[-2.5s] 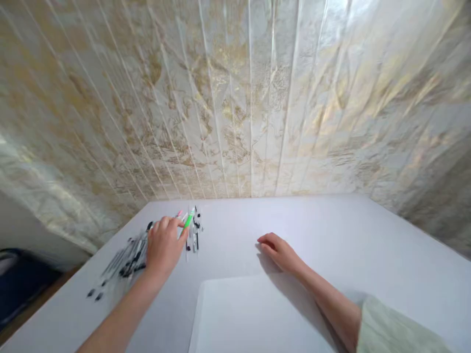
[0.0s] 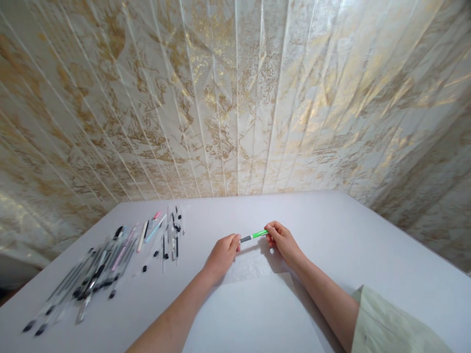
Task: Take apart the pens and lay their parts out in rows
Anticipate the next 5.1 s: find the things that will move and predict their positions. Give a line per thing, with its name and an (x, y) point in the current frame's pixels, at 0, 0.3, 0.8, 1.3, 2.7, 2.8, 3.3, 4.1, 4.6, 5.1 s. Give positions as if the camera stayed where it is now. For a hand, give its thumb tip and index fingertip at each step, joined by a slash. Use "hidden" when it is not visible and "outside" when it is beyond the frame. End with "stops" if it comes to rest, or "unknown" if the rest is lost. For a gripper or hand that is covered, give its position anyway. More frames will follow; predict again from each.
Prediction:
green pen barrel: (259, 234) (260, 234) (270, 225) (256, 237) (254, 238) (256, 236) (255, 234) (273, 220) (279, 206) (279, 209)
gray pen grip section: (245, 238) (244, 237) (238, 235) (237, 239) (242, 237) (242, 237) (239, 252) stops
short ink refill: hidden hidden (244, 226) (244, 228) (244, 229) (244, 229) (239, 235) stops
left hand: (240, 235)/(239, 251) (239, 234)/(240, 251) (238, 234)/(236, 239) (248, 240)/(247, 241) (246, 237)/(250, 240) (247, 237)/(250, 239) (246, 240)/(250, 240) (247, 245)/(250, 239) stops
right hand: (266, 225)/(267, 231) (266, 224)/(267, 231) (275, 219)/(275, 225) (258, 233)/(258, 232) (258, 233)/(253, 235) (258, 234)/(254, 236) (256, 233)/(260, 233) (274, 214)/(276, 219) (278, 208)/(279, 208) (253, 244)/(248, 246)

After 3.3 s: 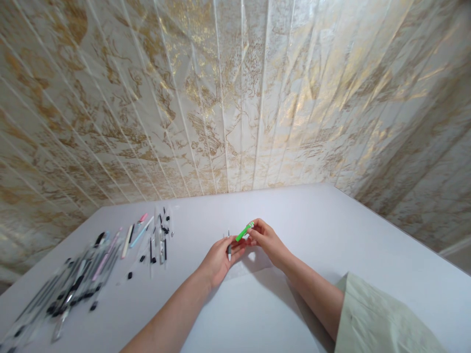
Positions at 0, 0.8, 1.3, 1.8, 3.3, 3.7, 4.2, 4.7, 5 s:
green pen barrel: (244, 232) (261, 216) (269, 202) stops
gray pen grip section: (229, 251) (231, 251) (231, 253) (231, 254) (233, 254) (234, 253) (237, 263) (238, 260) (238, 259)
small black and white pen plunger: (240, 239) (241, 240) (242, 242) (239, 240) (265, 211) (279, 207) stops
short ink refill: (228, 233) (229, 235) (228, 235) (227, 235) (229, 235) (232, 235) (260, 219) (279, 207) (275, 207)
left hand: (236, 238)/(240, 238) (238, 243)/(240, 237) (238, 242)/(239, 238) (239, 241)/(240, 236) (239, 237)/(242, 238) (240, 243)/(242, 237) (248, 245)/(251, 243) (248, 244)/(250, 241) (246, 243)/(249, 239)
right hand: (246, 230)/(250, 230) (264, 210)/(266, 215) (268, 203)/(269, 203) (243, 241)/(238, 243) (265, 213)/(265, 213) (279, 206)/(279, 206) (239, 240)/(239, 239) (278, 200)/(278, 200) (277, 197)/(277, 199)

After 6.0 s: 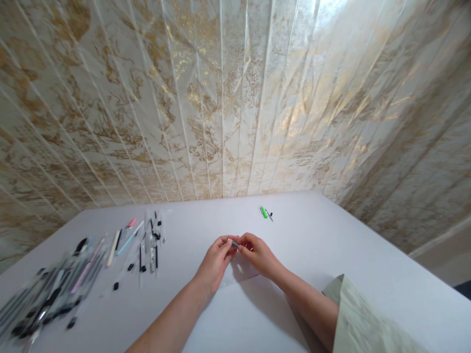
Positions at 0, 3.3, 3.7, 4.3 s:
gray pen grip section: (235, 245) (271, 221) stops
right hand: (240, 247)/(237, 247) (275, 226)/(279, 231) stops

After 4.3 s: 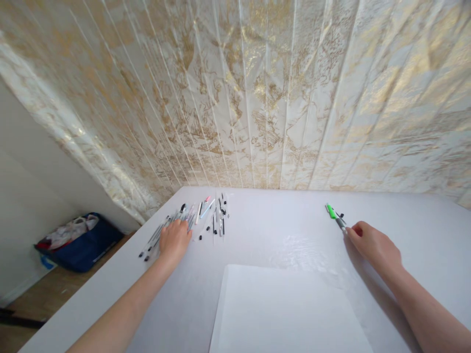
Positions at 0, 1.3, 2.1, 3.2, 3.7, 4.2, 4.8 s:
clear pen barrel: hidden (300, 237) (291, 255) (295, 259) (296, 259) (287, 240) (278, 219)
small clear pen cap: hidden hidden (312, 227) hidden (312, 201) stops
small black pen end plug: hidden hidden (287, 275) (291, 277) (290, 279) (292, 256) (294, 231)
left hand: (190, 230)/(188, 231) (304, 233)/(300, 253) (298, 236)/(304, 237) (302, 238)/(306, 239) (301, 242)/(306, 241) unknown
right hand: (347, 228)/(352, 236) (302, 224)/(302, 238) (322, 218)/(312, 216) (303, 197)/(292, 187) unknown

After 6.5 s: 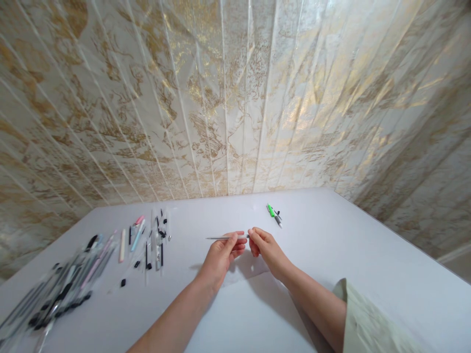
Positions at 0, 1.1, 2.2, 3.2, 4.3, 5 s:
clear pen barrel: (228, 237) (244, 248) (242, 250) (243, 250) (243, 251) (239, 256)
small black pen end plug: (247, 236) (252, 237) (251, 237) (253, 237) (253, 238) (259, 230)
left hand: (239, 234)/(244, 236) (248, 241)/(254, 256) (248, 241)/(249, 253) (249, 241)/(250, 254) (250, 243)/(251, 255) (246, 244)/(247, 255)
right hand: (248, 228)/(254, 246) (251, 231)/(259, 243) (251, 233)/(255, 237) (251, 235)/(254, 238) (253, 241)/(251, 238) (261, 231)/(260, 229)

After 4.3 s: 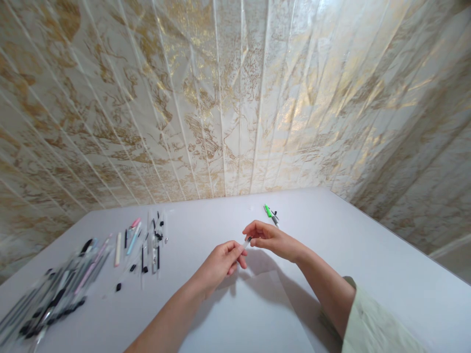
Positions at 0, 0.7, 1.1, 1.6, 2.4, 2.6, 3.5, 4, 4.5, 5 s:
clear pen barrel: (239, 252) (236, 257) (234, 256) (234, 252) (228, 262) (230, 246) (206, 226) (208, 232) (208, 234) (224, 241)
small black pen end plug: (249, 239) (255, 231) (254, 218) (253, 207) (250, 209) stops
long black ink refill: hidden hidden hidden hidden (226, 262) (231, 244) (232, 237) (256, 209) (250, 209) (250, 209)
left hand: (246, 244)/(247, 256) (243, 245)/(244, 256) (241, 245)/(242, 255) (241, 245)/(242, 255) (239, 243)/(240, 249) (231, 235)/(234, 239) (206, 220)/(209, 223) (214, 226)/(214, 234) (218, 228)/(217, 236) (227, 232)/(227, 239)
right hand: (249, 241)/(247, 239) (258, 231)/(257, 230) (255, 212)/(253, 210) (252, 212)/(251, 206) (239, 237)/(237, 239) (244, 234)/(245, 234) (242, 244)/(237, 247) (260, 215)/(261, 216) (249, 219)/(251, 219) (229, 247)/(228, 241)

